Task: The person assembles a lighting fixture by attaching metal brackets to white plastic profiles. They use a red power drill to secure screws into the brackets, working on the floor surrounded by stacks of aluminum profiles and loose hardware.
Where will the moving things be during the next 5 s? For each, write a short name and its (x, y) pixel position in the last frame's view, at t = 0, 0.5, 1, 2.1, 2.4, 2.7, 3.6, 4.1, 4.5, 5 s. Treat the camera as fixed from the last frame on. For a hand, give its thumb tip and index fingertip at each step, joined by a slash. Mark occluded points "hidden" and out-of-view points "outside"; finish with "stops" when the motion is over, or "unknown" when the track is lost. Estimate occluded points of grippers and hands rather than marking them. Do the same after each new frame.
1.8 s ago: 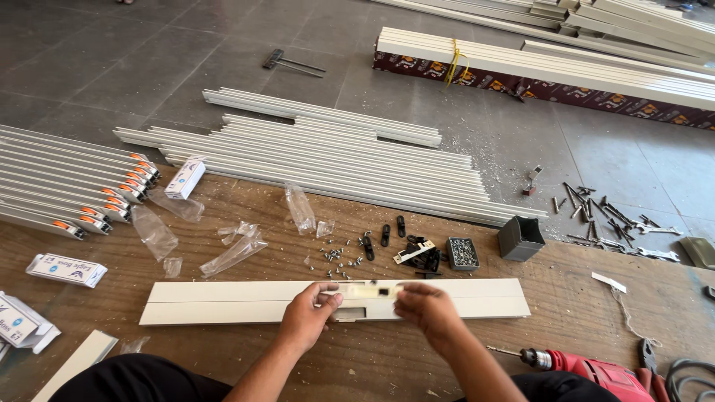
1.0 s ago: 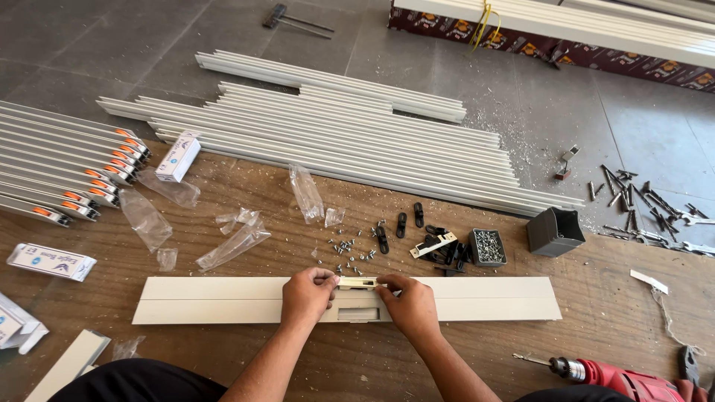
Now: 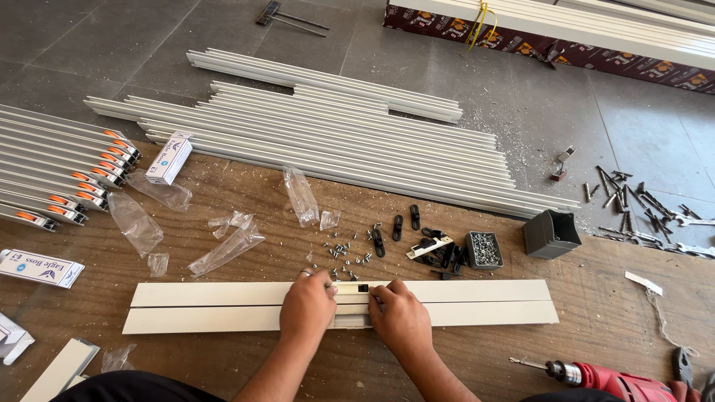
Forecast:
cream sliding latch with black slider: (429, 247) (414, 260) (406, 282) (353, 320) stops
left hand: (333, 287)/(326, 287) (337, 283)/(330, 271) (367, 301)/(361, 280) (330, 317)/(324, 313) (333, 315)/(324, 320) (334, 314)/(324, 316) (338, 323)/(326, 316) (334, 307)/(325, 298) (326, 293)/(319, 288) (321, 283)/(315, 276)
right hand: (373, 298)/(376, 295) (425, 265)/(416, 246) (404, 281)/(404, 266) (381, 318)/(381, 311) (378, 318)/(380, 314) (377, 318)/(380, 316) (375, 322)/(385, 318) (433, 291)/(435, 290) (633, 357)/(662, 391) (642, 365)/(666, 398)

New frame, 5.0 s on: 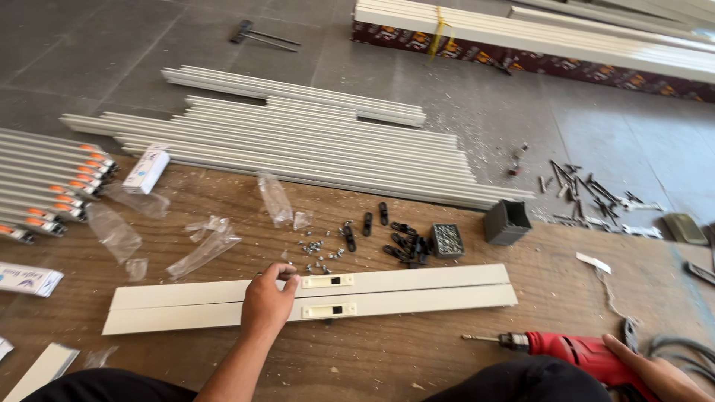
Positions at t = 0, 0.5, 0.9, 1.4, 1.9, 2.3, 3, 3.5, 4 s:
red power drill: (587, 355) (595, 280) (478, 279) (423, 300) (415, 304) (411, 313) (439, 312) (449, 311) (446, 310)
small silver screw: hidden hidden hidden (305, 242) (302, 245) (299, 247) (337, 221) (343, 202) (339, 207)
left hand: (297, 277)/(291, 271) (289, 269)/(285, 260) (297, 260)/(293, 257) (298, 246)/(306, 246) (295, 246)/(302, 245) (292, 246)/(300, 245) (319, 298)/(317, 281) (313, 330)/(316, 305) (327, 322)/(324, 305)
right hand: (599, 336)/(624, 367) (599, 310)/(570, 307) (543, 332)/(481, 308) (462, 325)/(433, 324) (450, 323)/(429, 315) (446, 332)/(426, 321) (473, 326)/(440, 318) (479, 321)/(446, 311) (476, 321)/(444, 312)

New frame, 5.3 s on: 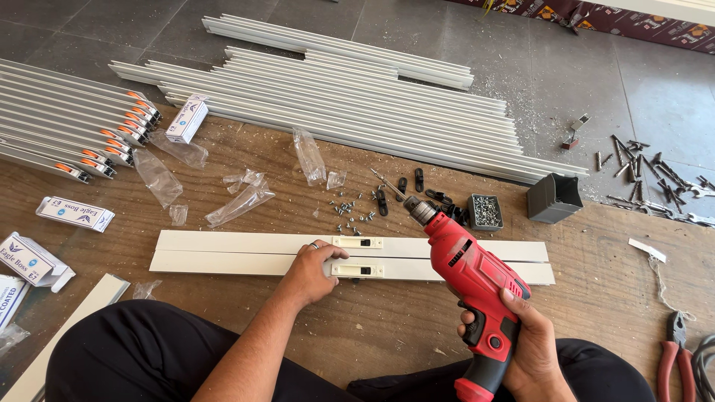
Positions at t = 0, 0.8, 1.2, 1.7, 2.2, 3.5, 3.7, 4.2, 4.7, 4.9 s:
left hand: (338, 283)/(346, 258) (348, 284)/(350, 265) (349, 285)/(351, 264) (339, 255)/(346, 250) (355, 265)/(353, 259) (347, 265)/(352, 261) (349, 267)/(350, 263) stops

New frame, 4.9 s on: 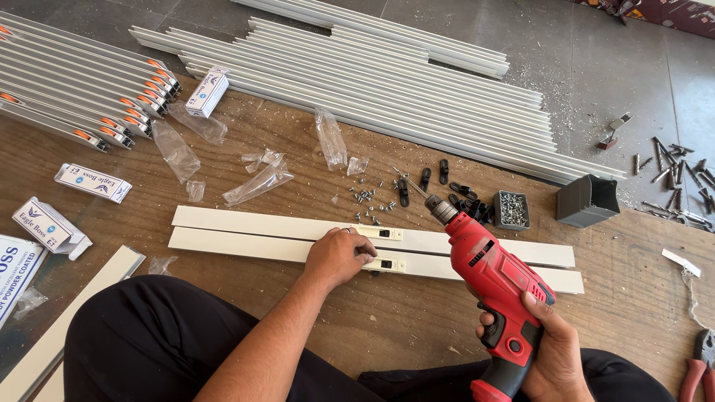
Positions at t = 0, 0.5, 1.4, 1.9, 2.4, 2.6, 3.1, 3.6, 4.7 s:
red power drill: (496, 278) (497, 277) (495, 277) (495, 277) (494, 277) (495, 277) (495, 278) (494, 277) (567, 285)
left hand: (371, 261)/(370, 256) (346, 260)/(345, 252) (354, 267)/(351, 257) (353, 268)/(353, 257) (357, 263)/(357, 256) (361, 262)/(361, 256) (376, 263)/(371, 258) (377, 266)/(370, 260) (375, 269)/(368, 257)
right hand: (528, 296)/(498, 279) (530, 295)/(499, 280) (529, 293)/(498, 281) (528, 294)/(497, 281) (527, 294)/(496, 282) (528, 295)/(497, 281) (527, 294)/(497, 282) (525, 294)/(496, 282) (606, 310)/(590, 293)

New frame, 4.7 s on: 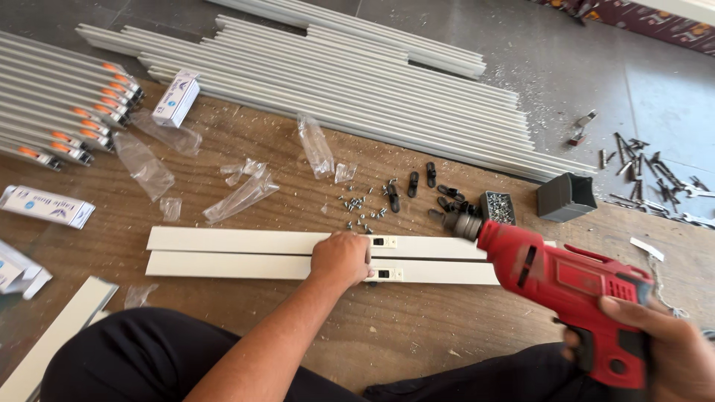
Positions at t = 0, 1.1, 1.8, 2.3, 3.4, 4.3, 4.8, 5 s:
red power drill: (559, 279) (489, 258) (453, 263) (442, 263) (445, 257) (439, 257) (430, 260) (428, 260)
left hand: (371, 275)/(362, 263) (372, 270)/(366, 265) (364, 260)/(366, 263) (365, 262)/(366, 261) (356, 282)/(354, 258) (349, 277)/(346, 263) stops
right hand: (598, 301)/(578, 285) (492, 283)/(483, 232) (453, 299)/(451, 241) (448, 301)/(434, 236) (447, 296)/(434, 232) (445, 291)/(435, 234) (446, 300)/(427, 242) (445, 299)/(425, 240)

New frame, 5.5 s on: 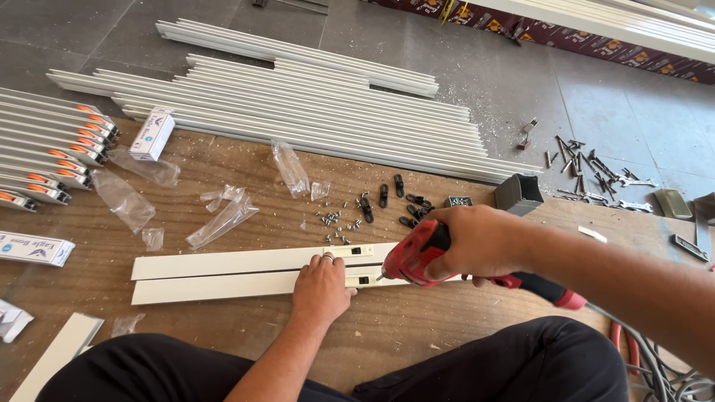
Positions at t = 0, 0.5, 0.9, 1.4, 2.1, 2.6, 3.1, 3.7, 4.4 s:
cream sliding latch with black slider: (360, 280) (379, 278) (382, 274) (361, 277) stops
red power drill: (420, 254) (425, 254) (459, 256) (504, 278) (488, 305) (484, 295) (480, 286) (476, 292) (520, 300)
small silver screw: hidden hidden hidden hidden hidden hidden (337, 219) (348, 234) (384, 272)
left hand: (353, 293)/(337, 271) (382, 285)/(376, 275) (388, 283)/(376, 277) (378, 269)/(377, 260) (294, 224)/(297, 218) (325, 235)/(323, 223) (337, 223)/(332, 222) (343, 235)/(346, 231) (383, 265)/(382, 275)
right hand: (427, 276)/(424, 234) (430, 278)/(427, 244) (459, 277)/(446, 242) (519, 281)/(516, 272) (505, 307)/(490, 303) unknown

